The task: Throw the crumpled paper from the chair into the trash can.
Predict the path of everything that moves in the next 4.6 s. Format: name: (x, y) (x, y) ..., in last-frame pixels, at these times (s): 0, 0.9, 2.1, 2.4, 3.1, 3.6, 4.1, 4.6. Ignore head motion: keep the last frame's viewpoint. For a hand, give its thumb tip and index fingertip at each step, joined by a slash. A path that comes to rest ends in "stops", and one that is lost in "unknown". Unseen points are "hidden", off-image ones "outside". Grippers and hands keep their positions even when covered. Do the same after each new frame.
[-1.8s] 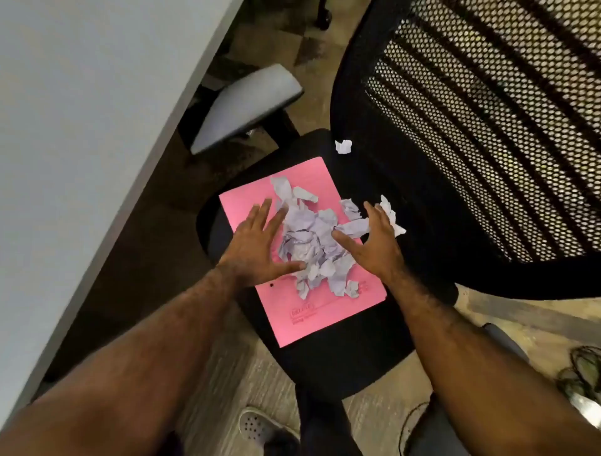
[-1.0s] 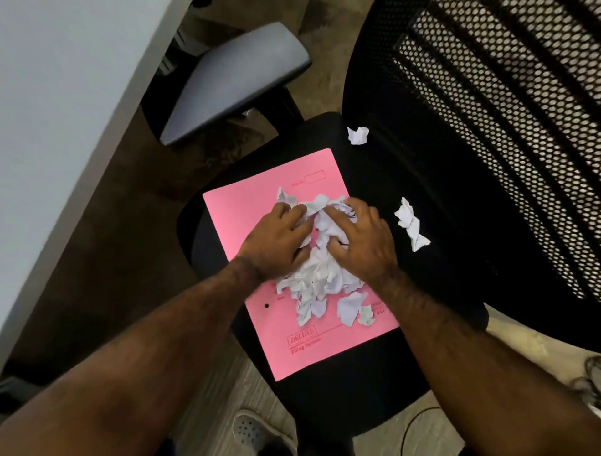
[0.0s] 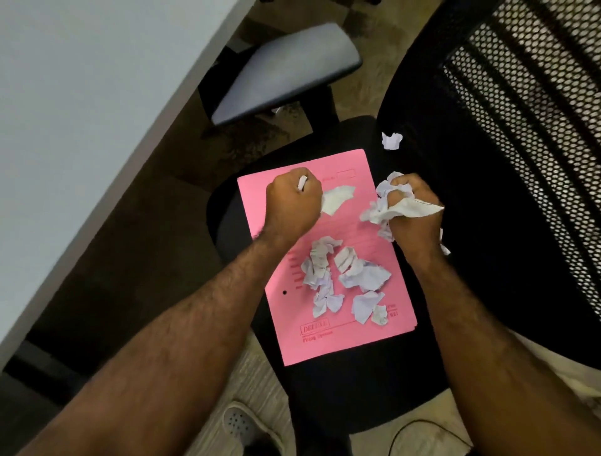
crumpled white paper: (329, 196) outside hidden hidden hidden hidden hidden hidden
crumpled white paper: (394, 205) (150, 379) outside outside stops
crumpled white paper: (321, 275) (321, 275) (321, 275) (321, 275) (321, 275) (321, 275) (324, 285) (339, 272)
crumpled white paper: (364, 283) (364, 283) (364, 283) (364, 283) (364, 283) (364, 283) (360, 279) (364, 268)
left hand: (306, 184)/(311, 199) outside outside outside outside (234, 404)/(202, 344) (341, 324)/(324, 246) (340, 271)/(331, 262)
right hand: (389, 193)/(384, 187) (100, 423)/(91, 418) outside outside outside (259, 375)/(290, 321) (335, 309)/(347, 261) (349, 277)/(357, 266)

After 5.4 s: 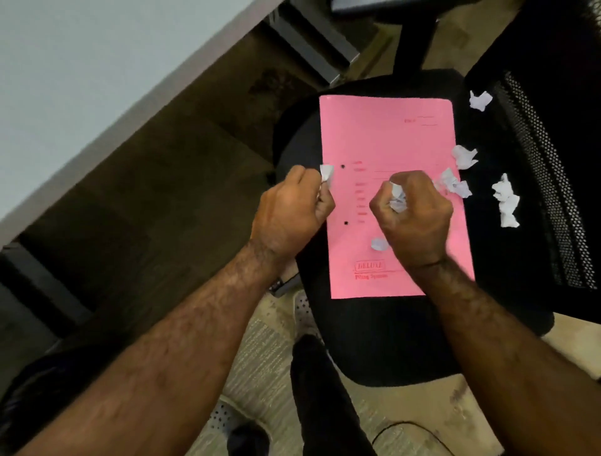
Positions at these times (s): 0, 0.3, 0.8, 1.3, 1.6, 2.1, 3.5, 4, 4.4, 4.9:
crumpled white paper: (325, 175) (185, 241) (9, 437) (34, 432) hidden hidden hidden hidden hidden hidden
crumpled white paper: (397, 197) (210, 254) (2, 455) (42, 440) hidden hidden hidden hidden hidden hidden
crumpled white paper scraps: (459, 172) (459, 172) (459, 172) (459, 172) (459, 172) (459, 172) (459, 172) (459, 172) (459, 162) (470, 167)
left hand: (321, 183)/(309, 195) (164, 262)/(161, 272) outside outside/(6, 455) outside outside (434, 251)/(412, 216) (432, 228)/(404, 213) (443, 189)/(420, 178) (436, 178)/(411, 184)
right hand: (392, 179)/(396, 185) (186, 242)/(195, 239) outside (15, 450)/(16, 424) outside/(9, 438) outside (507, 194)/(532, 182) (500, 199)/(502, 197) (460, 153)/(465, 141) (471, 148)/(473, 160)

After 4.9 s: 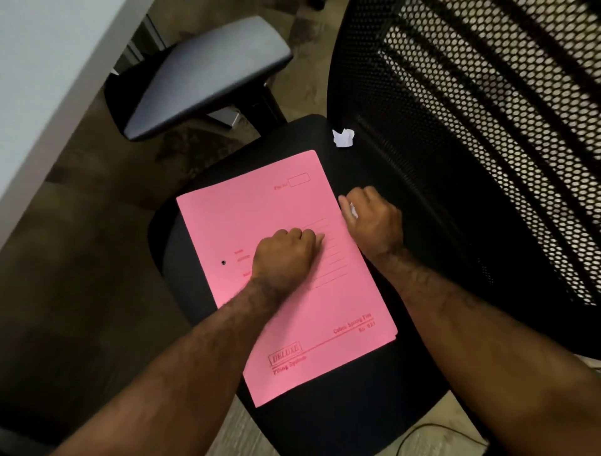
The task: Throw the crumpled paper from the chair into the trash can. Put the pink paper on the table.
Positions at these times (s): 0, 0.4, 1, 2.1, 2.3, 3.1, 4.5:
crumpled white paper scraps: (353, 211) (302, 221) (187, 243) outside hidden hidden hidden
small crumpled white paper: (344, 138) (339, 137) (179, 247) outside hidden hidden hidden
left hand: (321, 238)/(303, 246) (301, 230)/(287, 241) (148, 287)/(158, 322) outside outside outside (236, 330)/(230, 301)
right hand: (346, 194)/(354, 202) (350, 144)/(350, 123) (165, 223)/(186, 240) outside outside outside (356, 309)/(377, 303)

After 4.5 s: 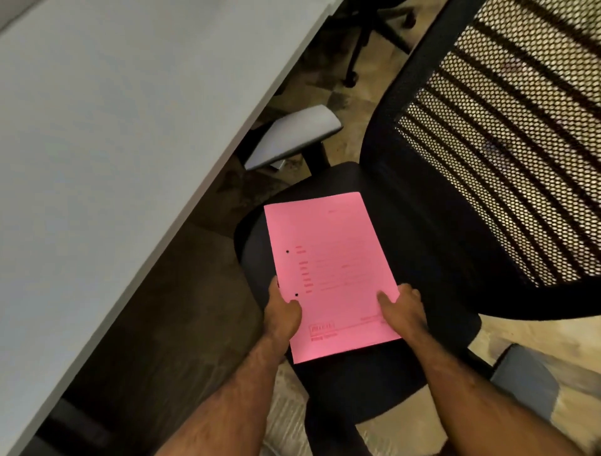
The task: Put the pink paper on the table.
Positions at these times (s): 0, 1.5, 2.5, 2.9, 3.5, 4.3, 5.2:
pink paper folder: (332, 273) outside outside outside outside stops
left hand: (295, 298)/(291, 279) outside outside outside outside unknown
right hand: (379, 293)/(394, 292) outside outside outside outside outside outside

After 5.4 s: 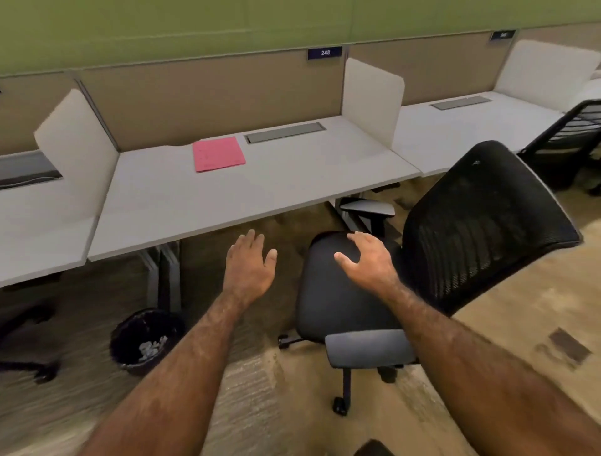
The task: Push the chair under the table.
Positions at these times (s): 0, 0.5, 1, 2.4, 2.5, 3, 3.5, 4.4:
black mesh office chair: (408, 277) (408, 277) (474, 253) (385, 341) (374, 344) (316, 326) (279, 263) (257, 193)
left hand: (272, 249)/(259, 232) (413, 223)/(395, 197) (586, 230)/(526, 206) (354, 287)/(324, 301) (344, 291)/(315, 303) (273, 263)/(245, 231) (234, 212)/(206, 181) (212, 165)/(192, 146)
right hand: (337, 253)/(350, 235) (488, 175)/(499, 159) (532, 187)/(522, 185) (488, 247)/(493, 275) (481, 247)/(482, 270) (399, 228)/(409, 202) (336, 189)/(348, 159) (287, 144)/(295, 127)

